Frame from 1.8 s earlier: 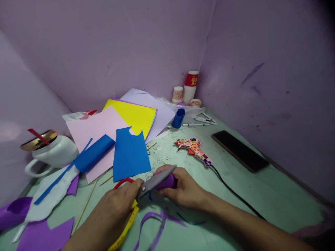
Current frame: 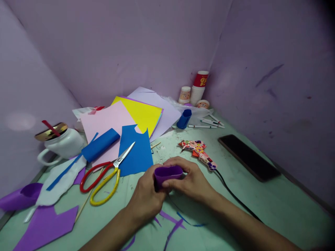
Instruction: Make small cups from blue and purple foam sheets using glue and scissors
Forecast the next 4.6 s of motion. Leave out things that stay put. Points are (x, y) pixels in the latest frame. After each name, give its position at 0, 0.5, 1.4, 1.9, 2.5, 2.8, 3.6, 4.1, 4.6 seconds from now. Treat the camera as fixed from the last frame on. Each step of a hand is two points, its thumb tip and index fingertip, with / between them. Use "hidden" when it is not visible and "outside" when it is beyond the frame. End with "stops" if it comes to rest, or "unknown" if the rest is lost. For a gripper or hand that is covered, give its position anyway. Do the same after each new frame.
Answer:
purple foam cup: (167, 176) (158, 163) (160, 168) (160, 167) (155, 164) (155, 164) (153, 164) (154, 165) (158, 168)
left hand: (169, 184)/(167, 168) (169, 178)/(160, 157) (169, 182)/(160, 162) (169, 181)/(161, 161) (160, 171)/(152, 152) (161, 171)/(153, 152) (159, 172)/(151, 154) (162, 174)/(152, 154) (162, 182)/(147, 153)
right hand: (162, 186)/(163, 169) (163, 178)/(160, 158) (163, 181)/(160, 161) (163, 181)/(160, 161) (162, 186)/(156, 158) (162, 185)/(156, 158) (168, 183)/(158, 160) (168, 183)/(160, 161) (178, 160)/(176, 157)

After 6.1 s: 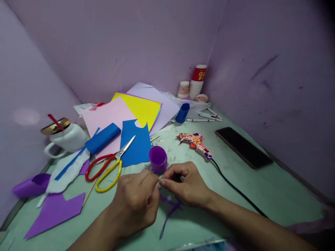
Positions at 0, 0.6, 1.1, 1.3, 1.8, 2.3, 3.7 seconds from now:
purple foam cup: (158, 160) (158, 160) (170, 144) (171, 144) (170, 146) (167, 148) (160, 169)
curved purple foam strip with wide end: (143, 201) (143, 201) (131, 213) (125, 219) (130, 205) hidden hidden
short purple foam scrap: (168, 201) (168, 201) (168, 201) (186, 228) hidden hidden hidden
thin blue foam scrap: (153, 185) (153, 185) (153, 185) (167, 191) (159, 180) (137, 179) (131, 180)
thin blue foam scrap: (187, 206) (187, 206) (187, 206) (190, 205) (170, 174) hidden (159, 151)
left hand: (155, 184)/(159, 190) (138, 161)/(131, 183) (161, 182)/(161, 170) (179, 231)/(184, 213) (174, 216)/(174, 189) (148, 208)/(142, 213) (169, 180)/(164, 161)
right hand: (159, 181)/(161, 186) (164, 168)/(160, 155) (174, 152)/(179, 152) (174, 151)/(179, 152) (173, 154)/(178, 154) (169, 156)/(175, 156) (160, 183)/(157, 158)

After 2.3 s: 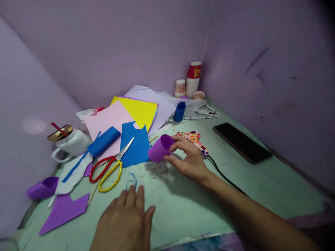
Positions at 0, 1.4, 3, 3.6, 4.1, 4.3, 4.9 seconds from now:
purple foam cup: (161, 149) (156, 168) (132, 139) stops
colorful patterned glue gun: (194, 140) (194, 140) (192, 138) (184, 138) (182, 143) stops
left hand: (145, 205)/(140, 210) (165, 178)/(160, 160) (133, 151)/(111, 136) (160, 145)/(162, 151) (159, 144)/(163, 144) (158, 146)/(164, 146) (164, 149)/(167, 153)
right hand: (164, 156)/(169, 155) (155, 181)/(153, 158) (191, 146)/(197, 147) (184, 156)/(181, 146) (183, 158)/(179, 142) (183, 160)/(178, 147) (184, 157)/(180, 143)

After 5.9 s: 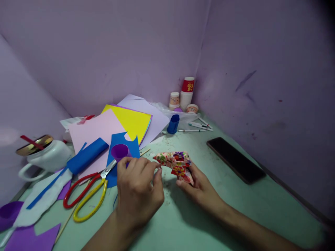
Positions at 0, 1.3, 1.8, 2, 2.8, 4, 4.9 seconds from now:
colorful patterned glue gun: (178, 163) (185, 152) (184, 153) (182, 156) (186, 155) (177, 159) (178, 160)
white tissue: (42, 199) (42, 199) (42, 199) (42, 199) (42, 199) hidden (150, 159)
left hand: (158, 168)/(161, 169) (154, 181)/(158, 185) (163, 183)/(160, 198) (160, 183)/(168, 183) (146, 203)/(149, 182) unknown
right hand: (176, 179)/(174, 160) (182, 167)/(185, 166) (181, 169)/(180, 160) (180, 172)/(179, 157) (180, 169)/(187, 172) (177, 173)/(178, 164) (177, 176)/(173, 156)

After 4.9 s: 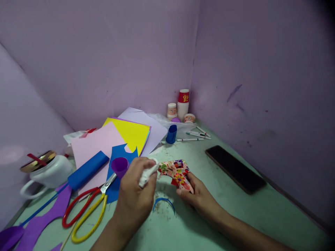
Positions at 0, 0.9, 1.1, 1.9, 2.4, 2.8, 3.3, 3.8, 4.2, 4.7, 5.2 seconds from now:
colorful patterned glue gun: (177, 172) (178, 176) (181, 171) (178, 174) (179, 178) (182, 173) (182, 164) (174, 180) (171, 182) (174, 186) (176, 196)
white tissue: (149, 173) hidden hidden (152, 163) (160, 170) (130, 154) (120, 155) (137, 163) (155, 175) (167, 198) (170, 189)
left hand: (152, 174)/(155, 167) (153, 179)/(158, 179) (138, 175)/(142, 174) (152, 167)/(154, 155) (151, 172)/(162, 169) (127, 156)/(130, 151) (117, 152)/(117, 148) (135, 162)/(139, 157) (146, 175)/(154, 172) (161, 184)/(163, 192) (159, 175)/(161, 185)
right hand: (176, 189)/(172, 168) (176, 191)/(174, 171) (178, 186)/(177, 169) (177, 189)/(174, 168) (178, 196)/(173, 172) (179, 190)/(175, 172) (190, 178)/(182, 181) (188, 191)/(184, 181) (190, 194)/(184, 184) (190, 196)/(183, 191) (187, 196)/(185, 203)

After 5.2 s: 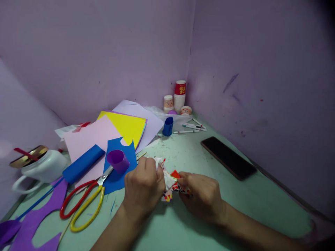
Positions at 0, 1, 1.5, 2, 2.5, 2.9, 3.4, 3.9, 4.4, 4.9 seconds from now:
colorful patterned glue gun: (172, 184) (168, 173) (169, 173) (171, 174) (171, 177) (170, 179) (168, 179) (173, 170) (169, 175) (168, 179)
white tissue: (165, 178) (149, 161) (159, 166) (162, 167) (160, 172) (160, 176) (152, 171) (138, 157) (144, 154) (158, 165)
left hand: (155, 165)/(157, 174) (142, 167)/(152, 167) (157, 175)/(163, 172) (161, 166)/(158, 169) (164, 166)/(152, 175) (161, 167)/(153, 180) (152, 165)/(151, 176) (142, 154)/(136, 157) (140, 157)/(147, 149) (154, 178)/(166, 171)
right hand: (182, 183)/(180, 190) (187, 182)/(182, 178) (188, 181)/(182, 179) (189, 179)/(185, 181) (183, 178)/(180, 184) (181, 182)/(180, 186) (186, 184)/(184, 189) (188, 181)/(185, 174) (187, 179)/(180, 176) (184, 179)/(180, 184)

